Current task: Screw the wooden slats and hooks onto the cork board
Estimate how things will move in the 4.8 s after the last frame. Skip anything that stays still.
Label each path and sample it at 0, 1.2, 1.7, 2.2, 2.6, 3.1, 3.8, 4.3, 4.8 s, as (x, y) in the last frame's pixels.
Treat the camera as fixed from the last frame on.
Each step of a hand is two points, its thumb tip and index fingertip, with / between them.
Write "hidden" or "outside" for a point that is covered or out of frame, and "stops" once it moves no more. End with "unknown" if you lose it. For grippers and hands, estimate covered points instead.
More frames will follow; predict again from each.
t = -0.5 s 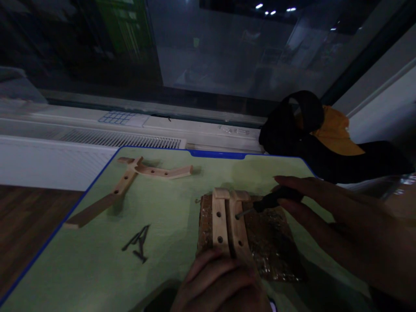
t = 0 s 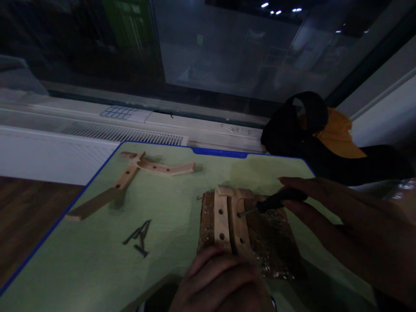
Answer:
black-handled screwdriver: (273, 202) (258, 194) (256, 196) (259, 200) (292, 228) (319, 250) (311, 240) (311, 240) hidden
right hand: (294, 207)/(277, 184) (260, 190)/(261, 184) (257, 194)/(253, 184) (266, 201)/(262, 189) unknown

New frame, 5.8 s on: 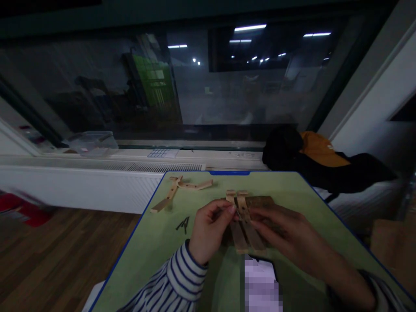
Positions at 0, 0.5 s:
dark metal screw: (235, 211) (254, 209)
left hand: (234, 208)/(235, 210) (253, 218)/(255, 213)
right hand: (257, 223)/(248, 214) (260, 212)/(253, 200)

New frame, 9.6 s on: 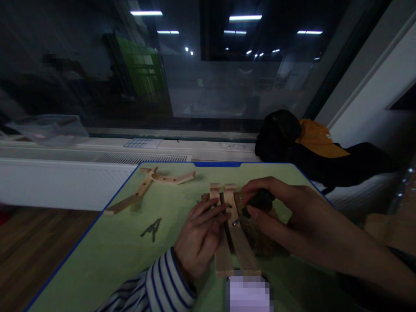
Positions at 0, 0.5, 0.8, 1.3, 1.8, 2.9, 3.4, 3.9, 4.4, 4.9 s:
left hand: (218, 225)/(232, 215) (218, 227)/(232, 215) (218, 226)/(232, 215) (227, 214)/(235, 213) (238, 220)/(243, 212) (242, 215)/(240, 212) (246, 215)/(246, 217) (247, 216)/(243, 219) (245, 217)/(241, 218) (242, 214)/(239, 218)
right hand: (252, 210)/(240, 196) (250, 215)/(233, 191) (252, 216)/(234, 196) (248, 207)/(235, 192) (244, 210)/(240, 197) (251, 203)/(234, 192) (250, 205)/(234, 196) (252, 210)/(234, 196) (250, 209)/(234, 198) (249, 207)/(232, 195)

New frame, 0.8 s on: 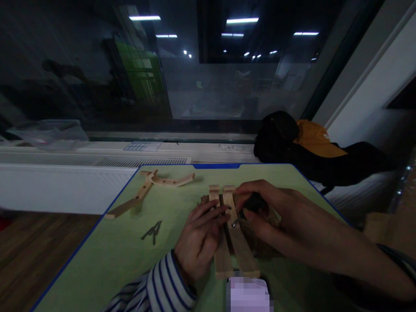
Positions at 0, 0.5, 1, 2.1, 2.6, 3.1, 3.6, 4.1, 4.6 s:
left hand: (217, 227)/(231, 217) (226, 216)/(234, 214) (237, 221)/(242, 213) (241, 216)/(239, 214) (244, 217)/(245, 218) (245, 217)/(242, 220) (244, 218)/(240, 219) (241, 215)/(238, 219) (240, 216)/(239, 218)
right hand: (250, 217)/(232, 197) (246, 209)/(233, 194) (242, 211)/(238, 199) (248, 204)/(232, 194) (247, 207)/(232, 198) (249, 211)/(232, 198) (247, 210)/(232, 200) stops

